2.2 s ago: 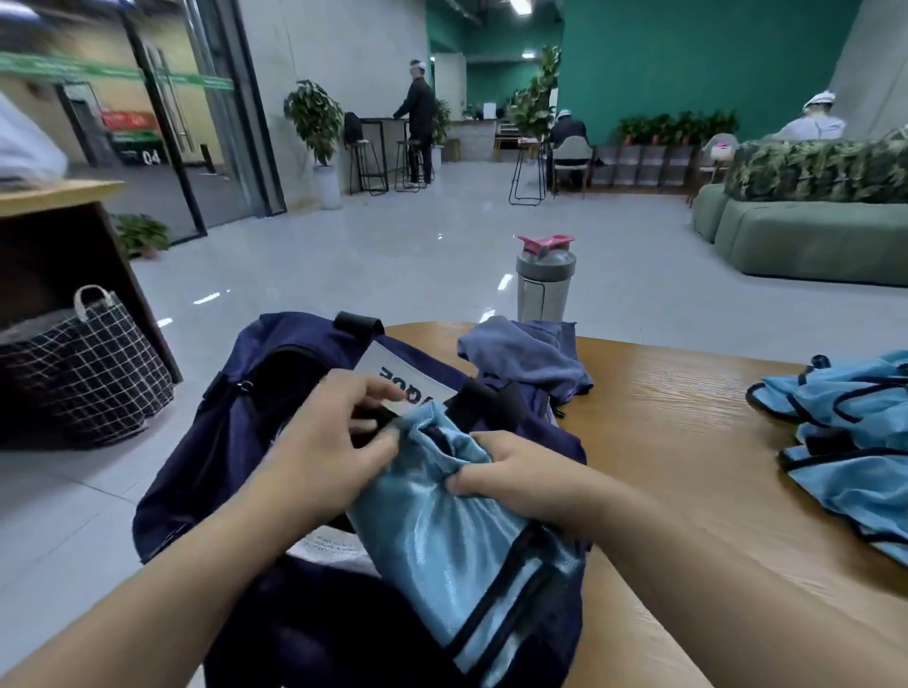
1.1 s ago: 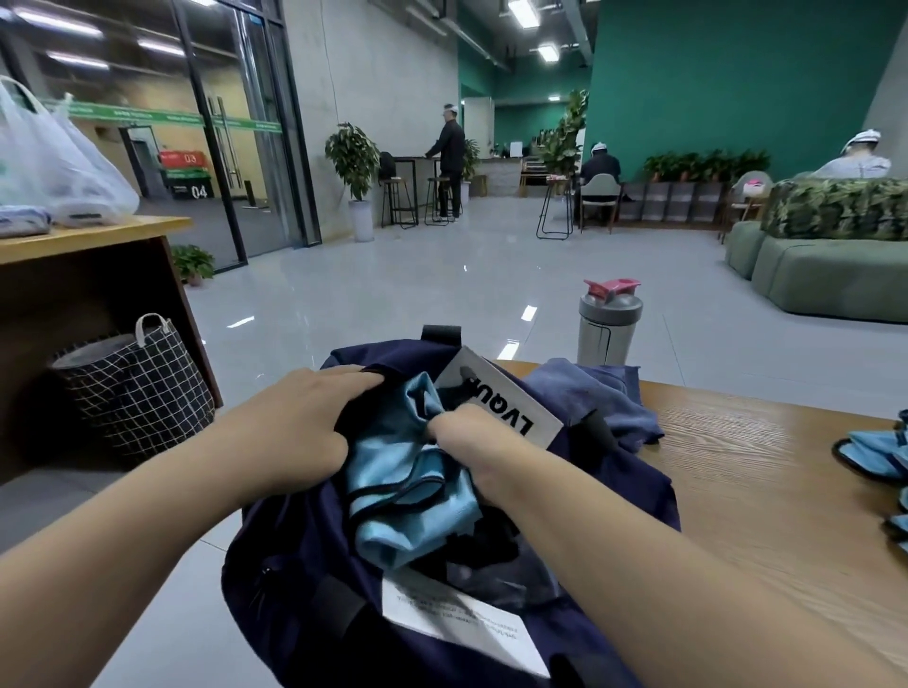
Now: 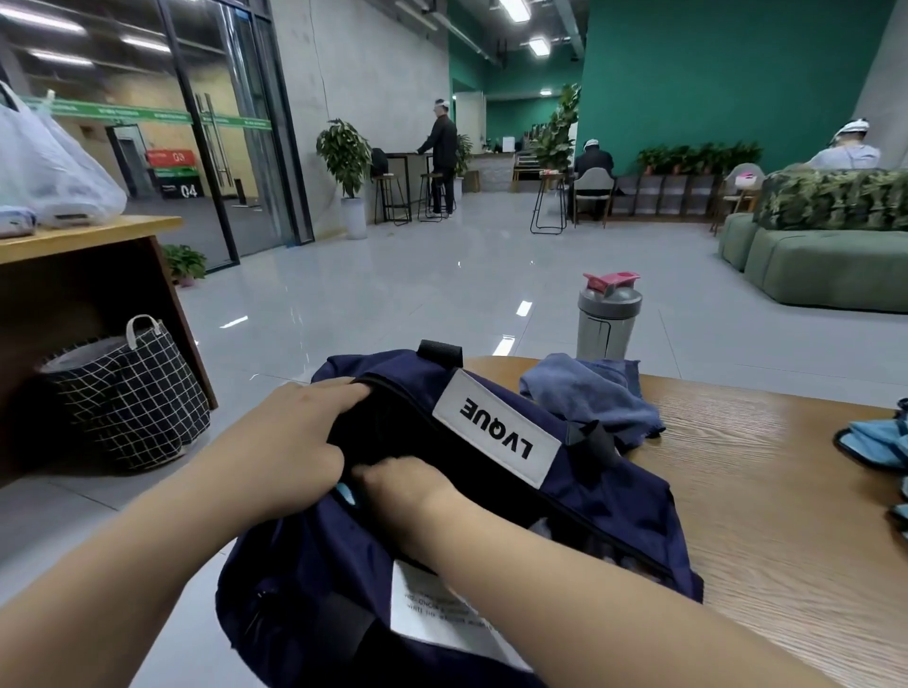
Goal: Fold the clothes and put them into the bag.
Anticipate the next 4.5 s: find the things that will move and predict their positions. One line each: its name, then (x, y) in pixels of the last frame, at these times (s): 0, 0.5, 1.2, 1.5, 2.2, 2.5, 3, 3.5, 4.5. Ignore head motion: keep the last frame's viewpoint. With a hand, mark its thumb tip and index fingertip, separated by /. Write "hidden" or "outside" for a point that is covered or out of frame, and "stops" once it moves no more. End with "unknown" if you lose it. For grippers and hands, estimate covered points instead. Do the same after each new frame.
navy duffel bag: (457, 528) (459, 552) (535, 562) stops
light blue sports vest with black trim: (345, 494) (367, 509) (395, 501) hidden hidden hidden hidden hidden hidden
left hand: (330, 432)/(381, 390) (352, 466)/(375, 414) (690, 522)/(657, 453) (790, 527)/(742, 451) (805, 588)/(775, 530) (841, 594)/(794, 519) (904, 674)/outside (852, 575)/(785, 512) outside
right hand: (359, 485)/(360, 471) (363, 535)/(374, 451) (698, 564)/(684, 526) outside outside outside outside outside/(868, 650) (876, 594)/outside

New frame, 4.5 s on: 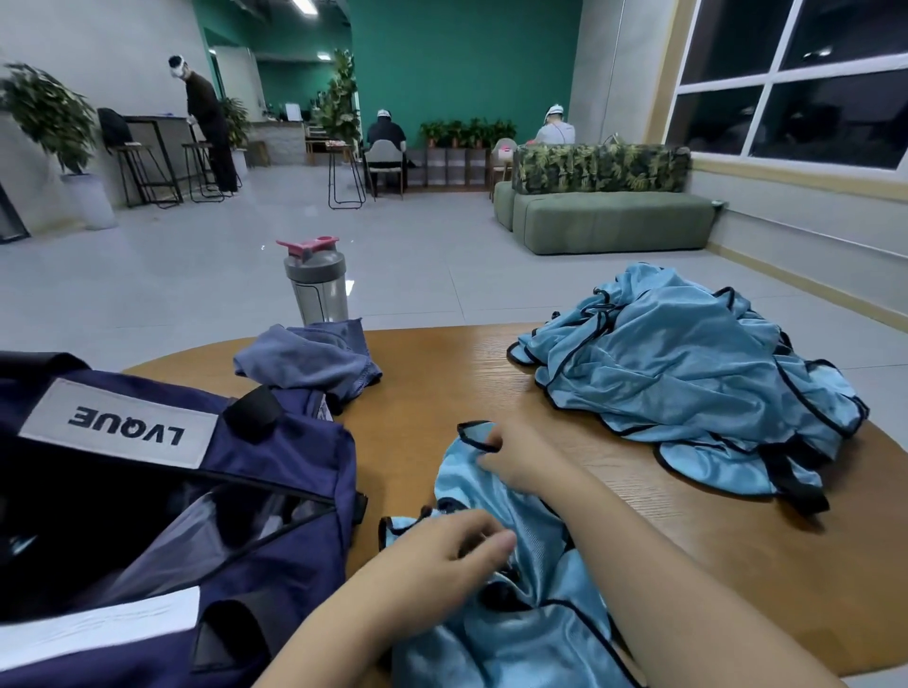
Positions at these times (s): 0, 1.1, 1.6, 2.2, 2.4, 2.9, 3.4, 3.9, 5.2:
light blue sports vest with black trim: (497, 582) (494, 554) (496, 563) (508, 567) (517, 570) (486, 563) (465, 590) (461, 571) (442, 574)
left hand: (517, 536)/(515, 549) (433, 421)/(428, 373) (405, 421)/(431, 393) (439, 405)/(442, 386) (478, 511)/(461, 450) (393, 388)/(391, 381) (417, 471)/(400, 456) (451, 482)/(448, 479) (386, 420)/(376, 357)
right hand: (482, 456)/(490, 461) (482, 377)/(472, 358) (484, 397)/(472, 351) (542, 346)/(532, 338) (557, 339)/(557, 362) (468, 483)/(487, 466) (411, 454)/(429, 477) (470, 417)/(447, 411) (461, 403)/(435, 380)

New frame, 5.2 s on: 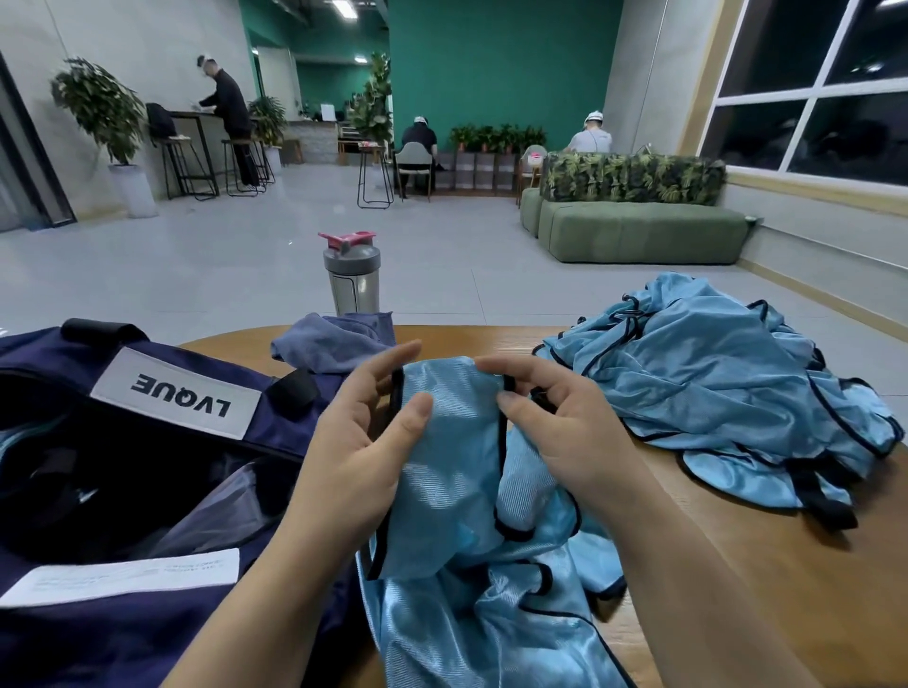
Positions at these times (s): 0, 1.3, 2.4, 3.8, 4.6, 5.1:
light blue sports vest with black trim: (475, 546) (486, 573) (482, 561) (482, 562) (491, 536) (529, 427)
left hand: (430, 398)/(423, 340) (453, 446)/(511, 444) (450, 435)/(449, 443) (455, 424)/(445, 452) (455, 397)/(451, 397) (525, 227)/(531, 223)
right hand: (497, 390)/(475, 366) (484, 405)/(466, 435) (512, 438)/(501, 419) (517, 440)/(498, 429) (556, 382)/(539, 375) (615, 223)/(602, 240)

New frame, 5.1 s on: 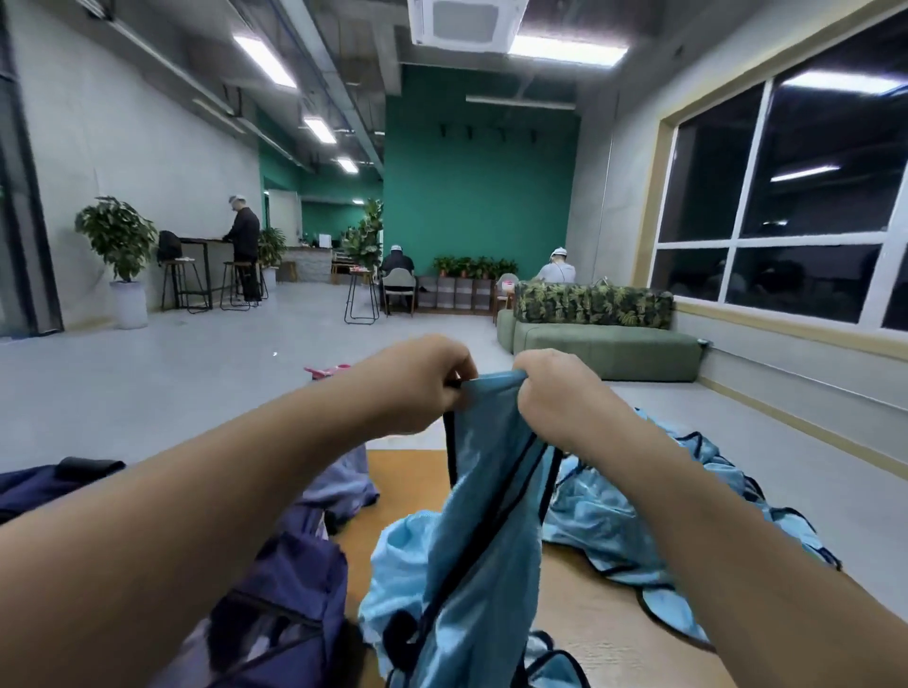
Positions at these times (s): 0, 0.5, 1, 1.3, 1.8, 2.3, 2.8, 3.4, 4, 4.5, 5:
light blue sports vest with black trim: (475, 560) (483, 423) (447, 372) (381, 265) (464, 202) (486, 390) (462, 486) (458, 517) (455, 553) (449, 561) (457, 551)
left hand: (469, 385)/(475, 381) (462, 204)/(481, 222) (453, 264)/(375, 275) outside/(375, 17) outside (411, 294)/(401, 265) (376, 479)/(407, 477) (392, 502)/(416, 491) (399, 503)/(414, 498) (401, 499)/(389, 497) (388, 472)/(396, 470)
right hand: (539, 382)/(529, 397) (496, 162)/(496, 207) (618, 172)/(591, 190) outside outside (547, 168)/(546, 189) (498, 374)/(497, 381) (470, 415)/(463, 414) (480, 517)/(491, 496) (483, 509)/(507, 517) (503, 497)/(507, 496)

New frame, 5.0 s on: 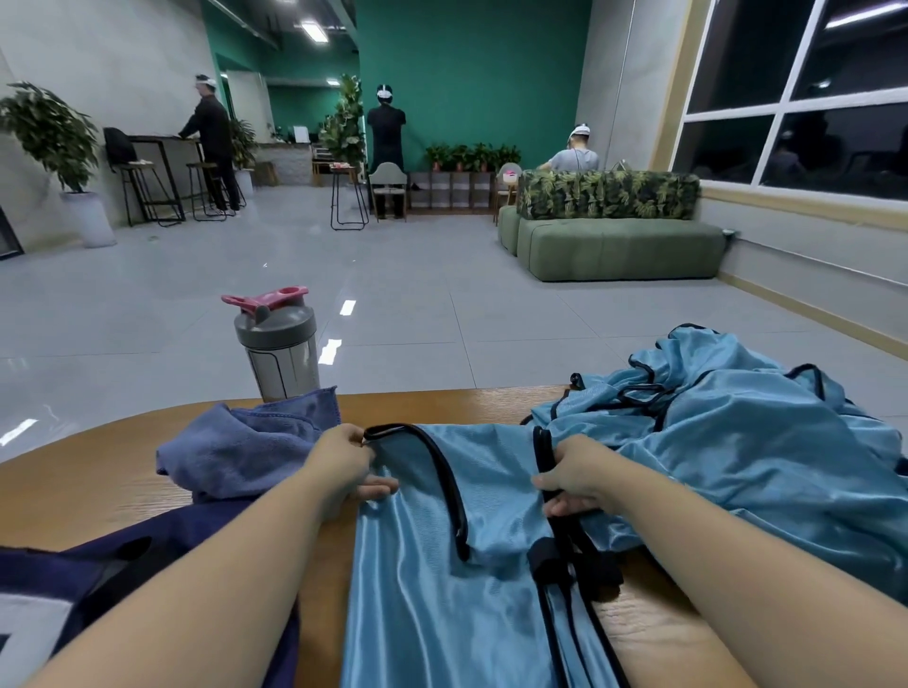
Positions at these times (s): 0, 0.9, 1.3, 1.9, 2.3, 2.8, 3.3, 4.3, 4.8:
light blue sports vest with black trim: (468, 560) outside outside outside outside outside outside outside outside
left hand: (365, 449)/(376, 445) outside/(515, 601) (470, 647)/(462, 671) (469, 648)/(496, 632) (465, 681)/(490, 605) outside/(517, 620) outside/(540, 667) outside outside
right hand: (531, 481)/(536, 477) (600, 598)/(554, 566) (547, 598)/(540, 562) (632, 572)/(619, 548) outside outside outside outside outside

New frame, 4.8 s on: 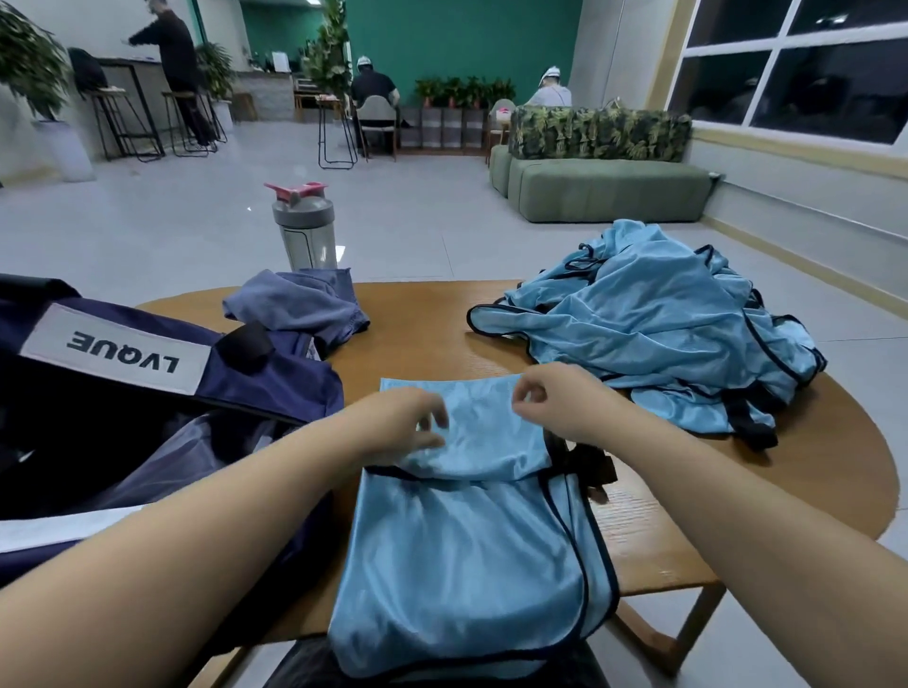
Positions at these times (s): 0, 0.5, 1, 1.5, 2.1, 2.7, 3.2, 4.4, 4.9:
navy duffel bag: (135, 447) (135, 447) (135, 447) (135, 447) (135, 447) (135, 447) (135, 447) (119, 486) (135, 498)
light blue sports vest with black trim: (475, 518) (470, 499) (476, 470) (481, 505) (475, 487) (473, 477) (474, 477) (269, 446) (129, 465)
left hand: (445, 436)/(445, 423) (421, 400)/(410, 384) (385, 338)/(395, 328) (428, 493)/(430, 482) (411, 492)/(452, 469) (401, 533)/(452, 485) (413, 444)/(414, 456) outside outside
right hand: (513, 399)/(511, 400) (516, 403)/(521, 385) (527, 344)/(528, 331) (559, 510)/(549, 474) (555, 540)/(497, 503) (552, 501)/(535, 507) (521, 431)/(523, 452) (239, 378)/(236, 375) (149, 414)/(157, 413)

